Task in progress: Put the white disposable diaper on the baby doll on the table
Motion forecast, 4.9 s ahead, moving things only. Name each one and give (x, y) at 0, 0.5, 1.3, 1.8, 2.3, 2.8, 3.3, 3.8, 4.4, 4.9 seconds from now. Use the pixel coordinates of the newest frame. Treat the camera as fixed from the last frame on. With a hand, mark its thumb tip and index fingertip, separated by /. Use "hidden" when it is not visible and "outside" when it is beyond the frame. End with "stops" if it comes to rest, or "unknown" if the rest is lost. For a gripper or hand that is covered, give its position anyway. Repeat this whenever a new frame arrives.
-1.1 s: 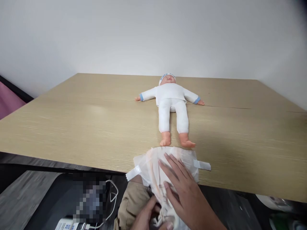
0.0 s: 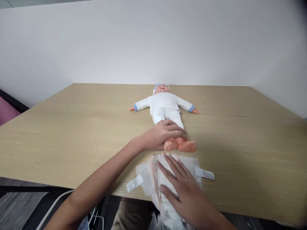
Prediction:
white disposable diaper: (169, 188) (167, 170) (163, 140) (163, 140) (163, 140) (163, 137) (163, 115) (161, 122) (164, 125) (165, 124)
baby doll in white outfit: (166, 111) (162, 100) (162, 109) (162, 113) (163, 115) (161, 113) (161, 113) (161, 113) (161, 117) (161, 117)
left hand: (178, 144)/(187, 143) (178, 105)/(179, 92) (169, 137)/(176, 121) (141, 143)/(156, 141) (151, 144)/(156, 140) (153, 145)/(155, 136) (155, 102)/(154, 103) (153, 110)/(153, 113) (175, 115)/(171, 111) (175, 120)/(171, 109)

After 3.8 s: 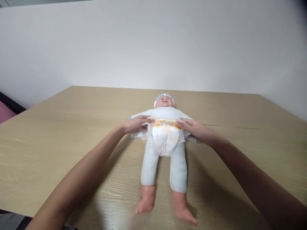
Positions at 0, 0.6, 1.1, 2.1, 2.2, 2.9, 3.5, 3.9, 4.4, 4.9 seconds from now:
white disposable diaper: (166, 137) (169, 138) (171, 139) (161, 141) (161, 142) (163, 143) (166, 144) (168, 146) stops
left hand: (156, 122)/(156, 124) (182, 130)/(178, 124) (182, 134)/(178, 121) (141, 134)/(134, 136) (140, 132)/(133, 136) (154, 124)/(150, 129) (164, 161)/(155, 157) (163, 161)/(160, 158) (163, 161)/(158, 152) (164, 157)/(157, 151)

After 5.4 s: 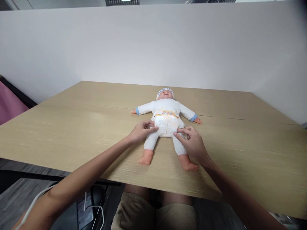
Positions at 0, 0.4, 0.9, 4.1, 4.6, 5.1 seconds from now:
white disposable diaper: (166, 124) (166, 123) (186, 147) outside stops
baby doll in white outfit: (166, 115) (166, 115) (180, 136) outside stops
dark smartphone: (85, 212) hidden hidden (83, 219) (84, 218) (85, 217)
left hand: (160, 128)/(158, 128) (150, 114)/(147, 106) (155, 130)/(147, 124) (87, 219)/(79, 211) unknown
right hand: (174, 132)/(176, 132) (183, 116)/(187, 110) (190, 124)/(186, 119) outside outside outside

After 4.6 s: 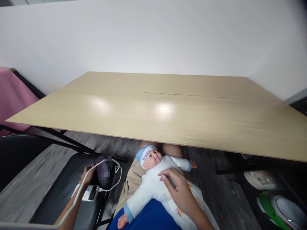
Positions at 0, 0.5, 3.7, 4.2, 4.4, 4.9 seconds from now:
white disposable diaper: (192, 204) (192, 204) hidden hidden hidden (179, 179)

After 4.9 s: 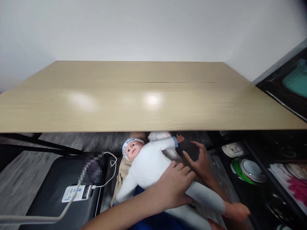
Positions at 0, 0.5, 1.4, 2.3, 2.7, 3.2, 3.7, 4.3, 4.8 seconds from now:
baby doll in white outfit: (158, 172) (155, 175) (174, 172) (163, 124) (159, 111) (157, 102) (153, 89) (153, 80) (154, 79)
left hand: (195, 203)/(192, 182) (196, 212)/(193, 189) (135, 163)/(132, 149) (136, 118)/(131, 111) (134, 108)/(130, 103) (133, 99)/(129, 95) (133, 86)/(128, 80) (133, 79)/(129, 75) (134, 89)/(128, 80)
right hand: (185, 152)/(191, 143) (161, 151)/(158, 144) (189, 141)/(184, 134) (182, 115)/(184, 109) (179, 105)/(179, 100) (175, 97)/(176, 92) (171, 87)/(173, 82) (170, 80)/(172, 75) (174, 87)/(177, 80)

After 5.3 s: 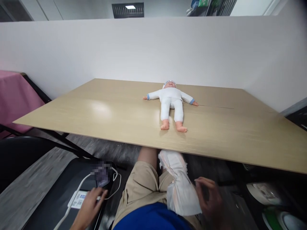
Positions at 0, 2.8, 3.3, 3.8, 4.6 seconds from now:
left hand: (105, 194)/(108, 197) (101, 179)/(95, 178) unknown
right hand: (198, 189)/(199, 181) (178, 187)/(176, 184) stops

